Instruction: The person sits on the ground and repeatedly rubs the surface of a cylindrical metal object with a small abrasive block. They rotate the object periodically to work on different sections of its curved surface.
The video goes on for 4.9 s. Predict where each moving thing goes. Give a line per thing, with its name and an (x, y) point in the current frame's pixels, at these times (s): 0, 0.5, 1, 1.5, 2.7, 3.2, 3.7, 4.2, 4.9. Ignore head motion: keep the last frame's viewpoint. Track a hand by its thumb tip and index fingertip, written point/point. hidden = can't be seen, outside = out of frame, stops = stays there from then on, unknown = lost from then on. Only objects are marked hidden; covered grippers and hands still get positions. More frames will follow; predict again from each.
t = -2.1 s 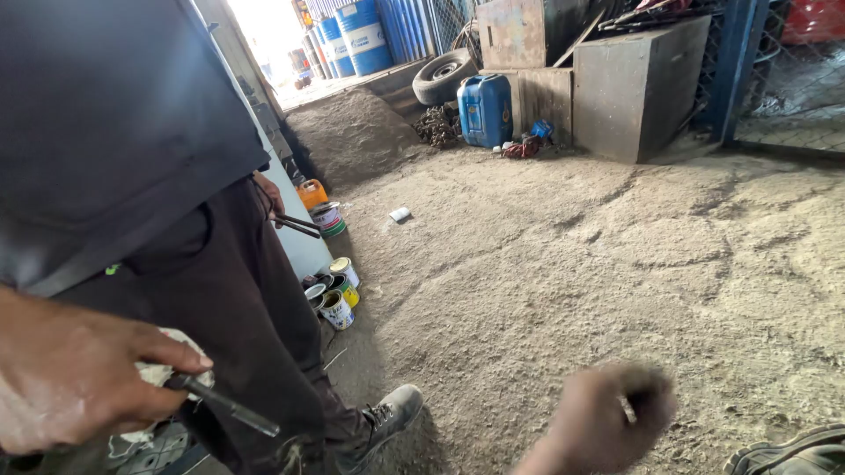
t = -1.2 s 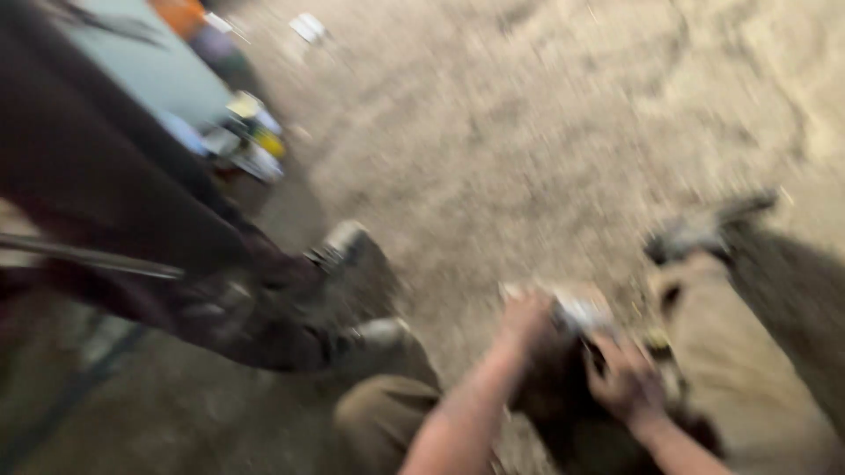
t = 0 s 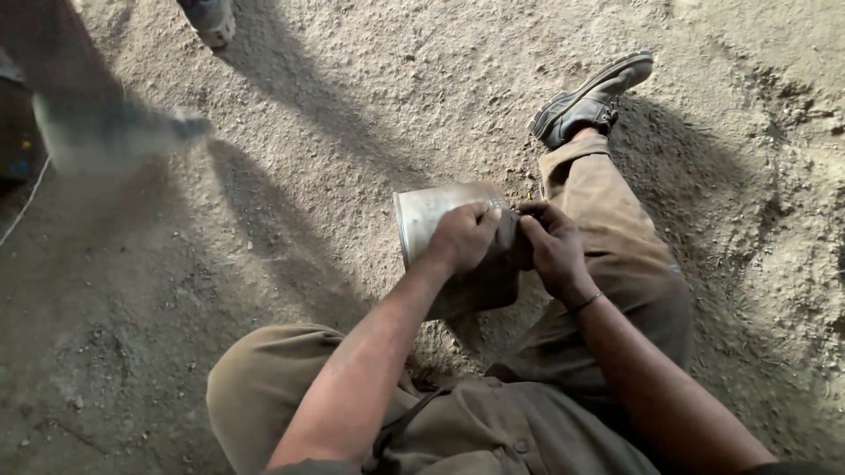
dark folded sandpaper: (512, 235) (519, 233) (526, 236) (528, 229) (529, 229) (536, 227) (528, 217) (545, 232) (542, 243)
left hand: (497, 210)/(493, 212) (504, 219)/(509, 225) (497, 218)/(505, 219) (497, 210)/(485, 197) (524, 232)/(527, 212) (524, 244)/(527, 240) (526, 228)/(529, 206) (528, 237)/(530, 243) (542, 255)/(536, 258)
right hand: (525, 219)/(520, 212) (518, 233)/(519, 213) (564, 222)/(544, 220) (559, 221)/(552, 203) (540, 241)/(531, 228) (523, 228)/(514, 212) (524, 245)/(524, 227) (546, 233)/(562, 217) (542, 228)/(548, 227)

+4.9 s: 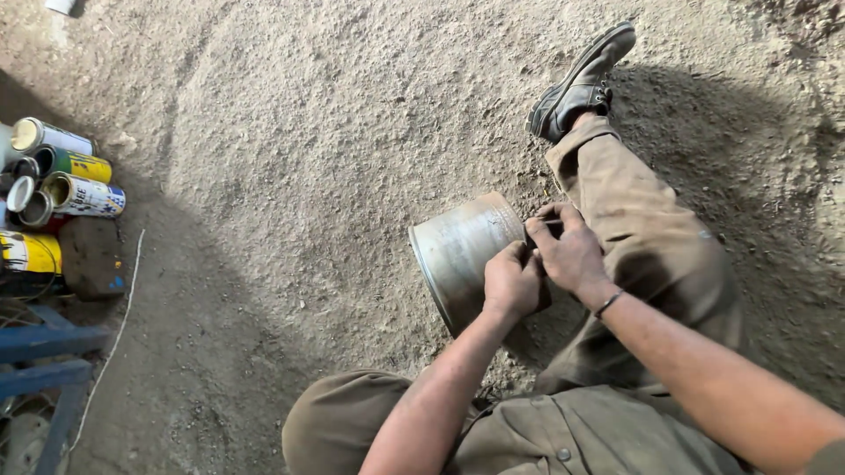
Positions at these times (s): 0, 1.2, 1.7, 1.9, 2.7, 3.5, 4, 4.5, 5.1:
metal cylinder: (473, 261) (490, 251) stops
dark folded sandpaper: (539, 237) (520, 192) (514, 179) (540, 243) (508, 182) (533, 242) (528, 220) (515, 184) (536, 216)
left hand: (540, 251)/(537, 254) (446, 200)/(434, 222) (447, 201)/(436, 220) (443, 201)/(435, 219) (440, 204)/(435, 219) (438, 202)/(436, 213) (439, 201)/(434, 212) stops
right hand: (535, 223)/(543, 220) (504, 202)/(514, 189) (497, 190)/(508, 181) (515, 237)/(527, 227) (493, 191)/(508, 182) (509, 235)/(522, 226) (505, 215)/(519, 208) (496, 193)/(513, 191) (511, 209)/(527, 206)

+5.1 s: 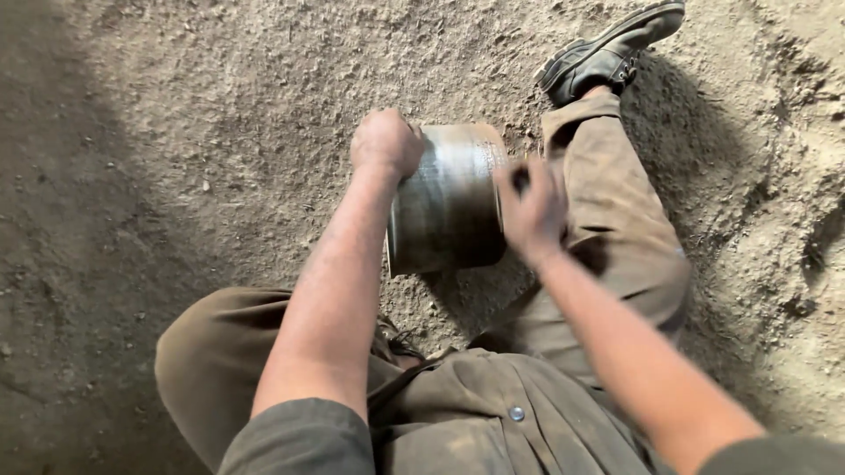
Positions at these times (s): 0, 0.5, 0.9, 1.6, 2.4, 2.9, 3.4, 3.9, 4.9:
dark folded sandpaper: (519, 179) (524, 152) (512, 126) (515, 149) (508, 185) (510, 201) (515, 211) (504, 188) (482, 129)
right hand: (497, 163)/(512, 166) (503, 145)/(518, 150) (493, 121)/(512, 127) (493, 145)/(510, 147) (491, 179)/(508, 178) (492, 197)/(509, 193) (493, 195)/(508, 191) (485, 169)/(498, 169) (463, 133)/(479, 125)

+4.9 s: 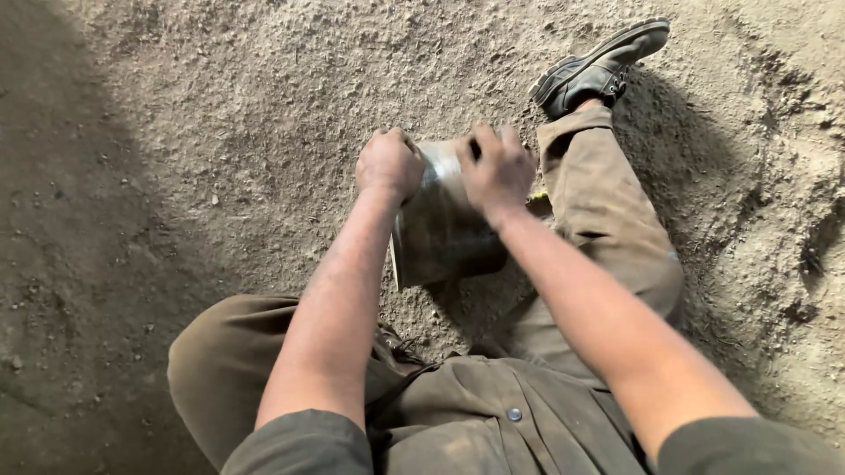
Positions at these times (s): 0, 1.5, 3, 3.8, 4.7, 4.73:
dark folded sandpaper: (474, 149) (467, 166) (486, 230) (473, 150) (500, 228) (499, 227)
right hand: (457, 153)/(471, 145) (451, 167)/(465, 163) (464, 211)/(477, 209) (456, 146)/(474, 147) (480, 207)/(491, 206) (480, 209)/(492, 208)

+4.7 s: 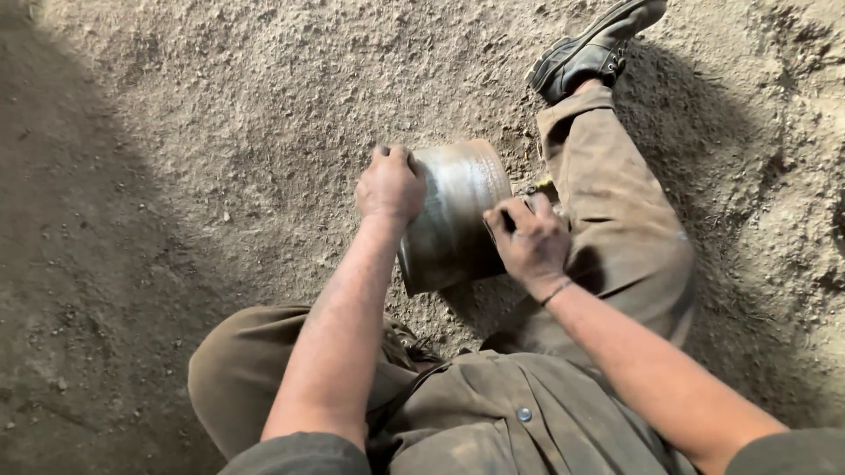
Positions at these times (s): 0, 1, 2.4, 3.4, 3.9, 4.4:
metal cylinder: (454, 215) (488, 226) hidden (431, 208) stops
dark folded sandpaper: (507, 220) (549, 217) hidden (473, 166) (476, 185) (479, 199)
left hand: (414, 160)/(406, 162) (445, 168)/(433, 166) unknown
right hand: (486, 205)/(498, 201) (554, 188)/(538, 196) (453, 182)/(453, 183) (440, 230)/(454, 169) (446, 260)/(458, 193) (448, 281)/(462, 206)

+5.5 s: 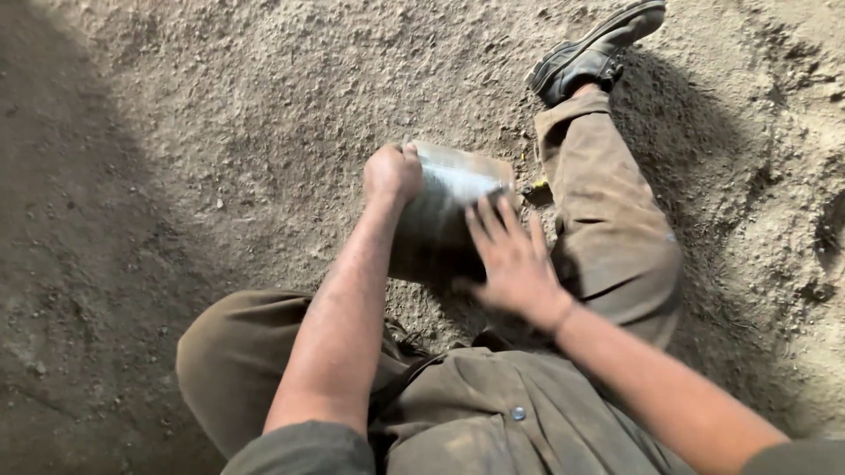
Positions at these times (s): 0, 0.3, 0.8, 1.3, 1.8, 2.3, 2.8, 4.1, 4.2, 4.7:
dark folded sandpaper: (491, 203) (497, 199) (507, 192) (517, 184) (525, 182) (527, 187) (527, 189) hidden hidden hidden
right hand: (458, 279)/(472, 203) (437, 202)/(456, 150) (456, 220)/(482, 166) (463, 239)/(498, 177) (465, 233)/(503, 179) (461, 233)/(503, 180) (462, 237)/(509, 181) (461, 197)/(494, 144) (468, 228)/(500, 166) (463, 206)/(496, 152)

